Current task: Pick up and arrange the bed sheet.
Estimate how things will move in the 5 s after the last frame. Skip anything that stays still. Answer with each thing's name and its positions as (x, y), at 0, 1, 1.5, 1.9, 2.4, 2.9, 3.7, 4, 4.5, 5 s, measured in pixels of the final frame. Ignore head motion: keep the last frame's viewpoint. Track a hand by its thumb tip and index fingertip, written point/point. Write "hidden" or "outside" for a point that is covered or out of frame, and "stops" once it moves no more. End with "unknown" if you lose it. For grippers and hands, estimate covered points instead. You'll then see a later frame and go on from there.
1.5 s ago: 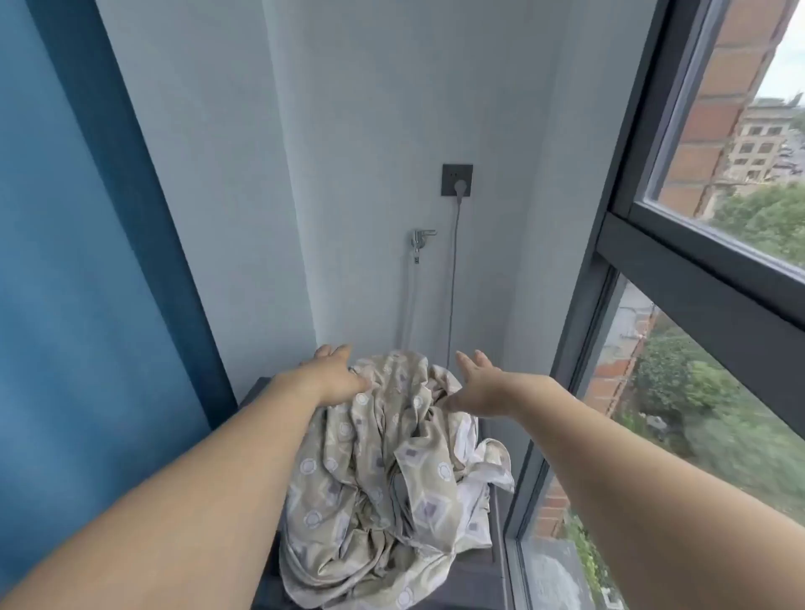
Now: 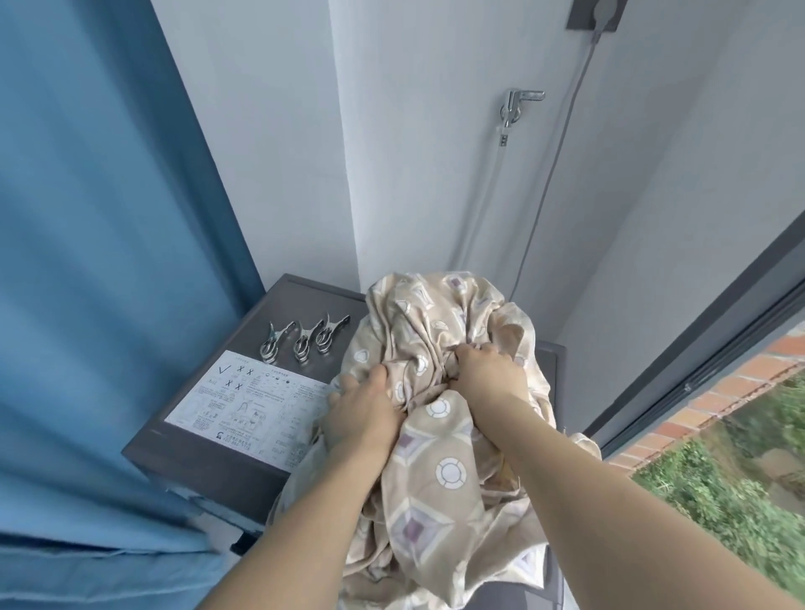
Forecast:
right hand: (463, 373)/(462, 361) outside/(785, 597) unknown

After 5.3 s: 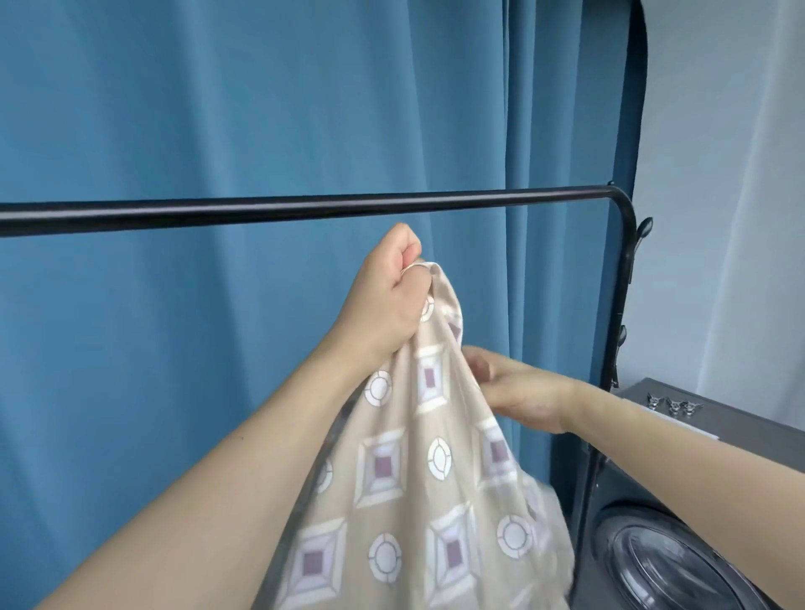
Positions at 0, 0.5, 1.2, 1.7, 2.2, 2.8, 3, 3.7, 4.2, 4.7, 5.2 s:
beige patterned bed sheet: (421, 472) (426, 480) (511, 413) (539, 440) (557, 489) (595, 544) (561, 526) (588, 554) (540, 522) (504, 524) (540, 488)
left hand: (413, 267)/(406, 267) (416, 424)/(395, 433) (495, 317)/(487, 325) (460, 338)/(465, 324) (465, 379)/(477, 365) (543, 484)/(529, 513) (452, 351)/(462, 372) (541, 519)/(521, 530) (493, 308)/(505, 325) (462, 327)/(482, 337) (505, 404)/(508, 391)
right hand: (440, 409)/(429, 388) (449, 331)/(464, 344) (492, 238)/(536, 247) (555, 352)/(573, 360) (622, 324)/(631, 320) (595, 365)/(617, 370) (617, 464)/(632, 464) (595, 378)/(608, 382) (595, 492)/(560, 485) (513, 437)/(501, 437) (566, 309)/(573, 322)

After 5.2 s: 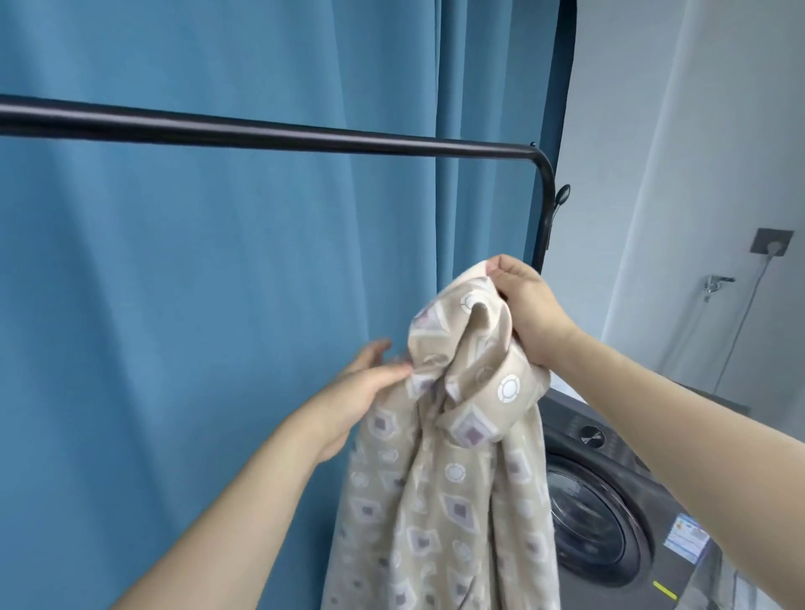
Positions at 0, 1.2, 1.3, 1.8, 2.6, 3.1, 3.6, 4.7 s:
beige patterned bed sheet: (450, 453) (534, 508) (531, 507) (482, 500) (437, 492) (493, 528) (487, 475) (475, 495)
left hand: (419, 371)/(424, 357) (493, 471)/(468, 450) (482, 481)/(477, 484) (380, 366)/(389, 372) (405, 331)/(393, 336) (442, 493)/(445, 492) (388, 323)/(397, 344) (445, 333)/(414, 323)
right hand: (483, 273)/(488, 285) (565, 363)/(564, 345) (559, 364)/(558, 345) (570, 362)/(553, 361) (465, 423)/(440, 408) (487, 354)/(494, 365) (514, 395)/(522, 373) (510, 406)/(478, 392)

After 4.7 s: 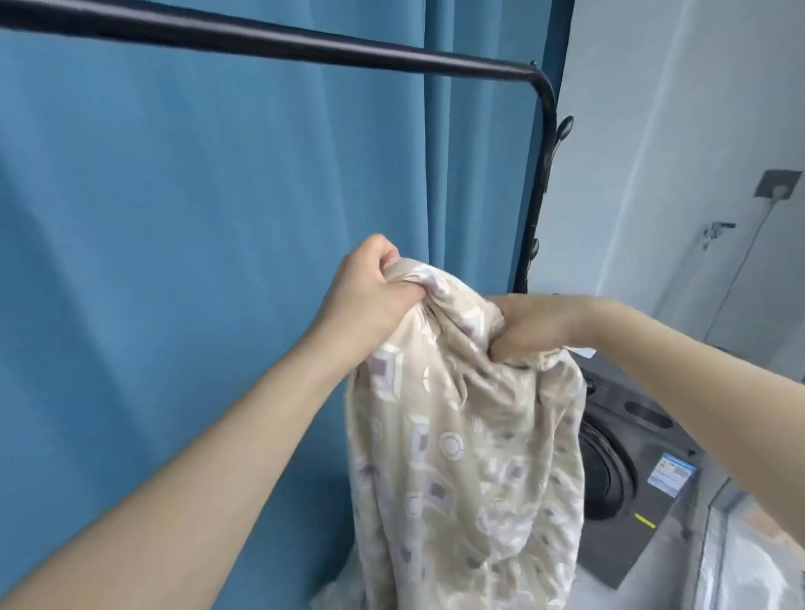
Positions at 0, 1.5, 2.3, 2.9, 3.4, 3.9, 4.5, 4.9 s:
beige patterned bed sheet: (465, 447) (375, 466) (386, 420) (403, 404) (391, 402) (411, 408) (402, 423) (476, 404)
left hand: (432, 280)/(398, 270) (246, 401)/(242, 420) (225, 348)/(222, 346) (285, 242)/(276, 242) (298, 241)/(310, 244) (403, 335)/(398, 313) (294, 232)/(306, 216) (377, 256)/(391, 260)
right hand: (502, 357)/(470, 343) (458, 304)/(431, 302) (437, 269)/(426, 283) (444, 227)/(427, 243) (494, 256)/(474, 263) (499, 230)/(492, 247) (505, 341)/(498, 350) (491, 272)/(506, 255)

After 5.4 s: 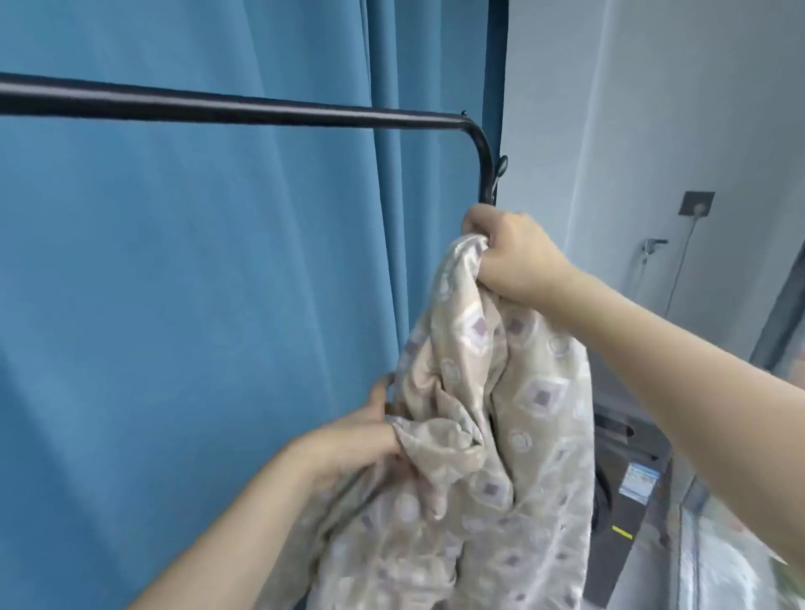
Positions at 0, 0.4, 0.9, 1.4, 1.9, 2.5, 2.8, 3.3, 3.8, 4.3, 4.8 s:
beige patterned bed sheet: (478, 453) (423, 436) (424, 447) (388, 446) (483, 408) (543, 325) (478, 355) (425, 363) (571, 356) (518, 362) (410, 354)
left hand: (436, 431)/(416, 376) (339, 287)/(354, 280) (345, 281)/(357, 274) (352, 263)/(347, 305) (379, 206)/(398, 186) (480, 227)/(459, 223) (365, 93)/(383, 60) (348, 105)/(385, 90) (555, 363)/(511, 261) (441, 248)/(458, 242) (407, 77)/(410, 107)
right hand: (474, 252)/(470, 247) (463, 309)/(468, 314) (488, 418)/(484, 414) (475, 392)/(473, 401) (511, 341)/(506, 318) (573, 30)/(575, 12) (598, 318)/(590, 325) (516, 332)/(515, 345) (494, 61)/(477, 61) (501, 112)/(492, 106) (470, 251)/(461, 267)

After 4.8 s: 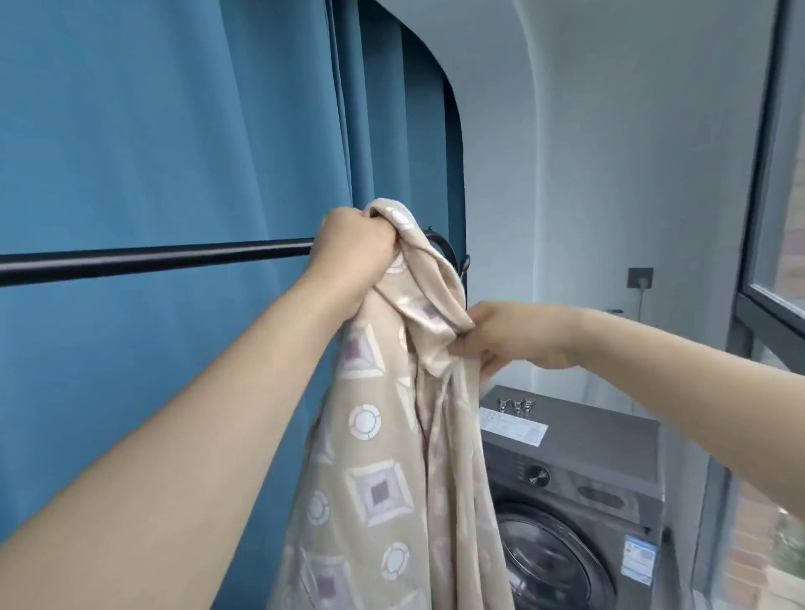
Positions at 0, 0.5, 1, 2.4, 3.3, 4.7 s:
beige patterned bed sheet: (396, 440) (442, 420) (470, 466) (503, 443) (436, 419) (409, 381)
left hand: (384, 224)/(387, 242) (323, 360)/(325, 319) (381, 285)/(395, 282) (380, 266)/(395, 270) (385, 324)/(395, 318) (333, 339)/(354, 353)
right hand: (441, 347)/(435, 360) (473, 172)/(458, 178) (486, 306)/(477, 290) (486, 263)/(495, 276) (476, 232)/(466, 243) (412, 159)/(429, 182)

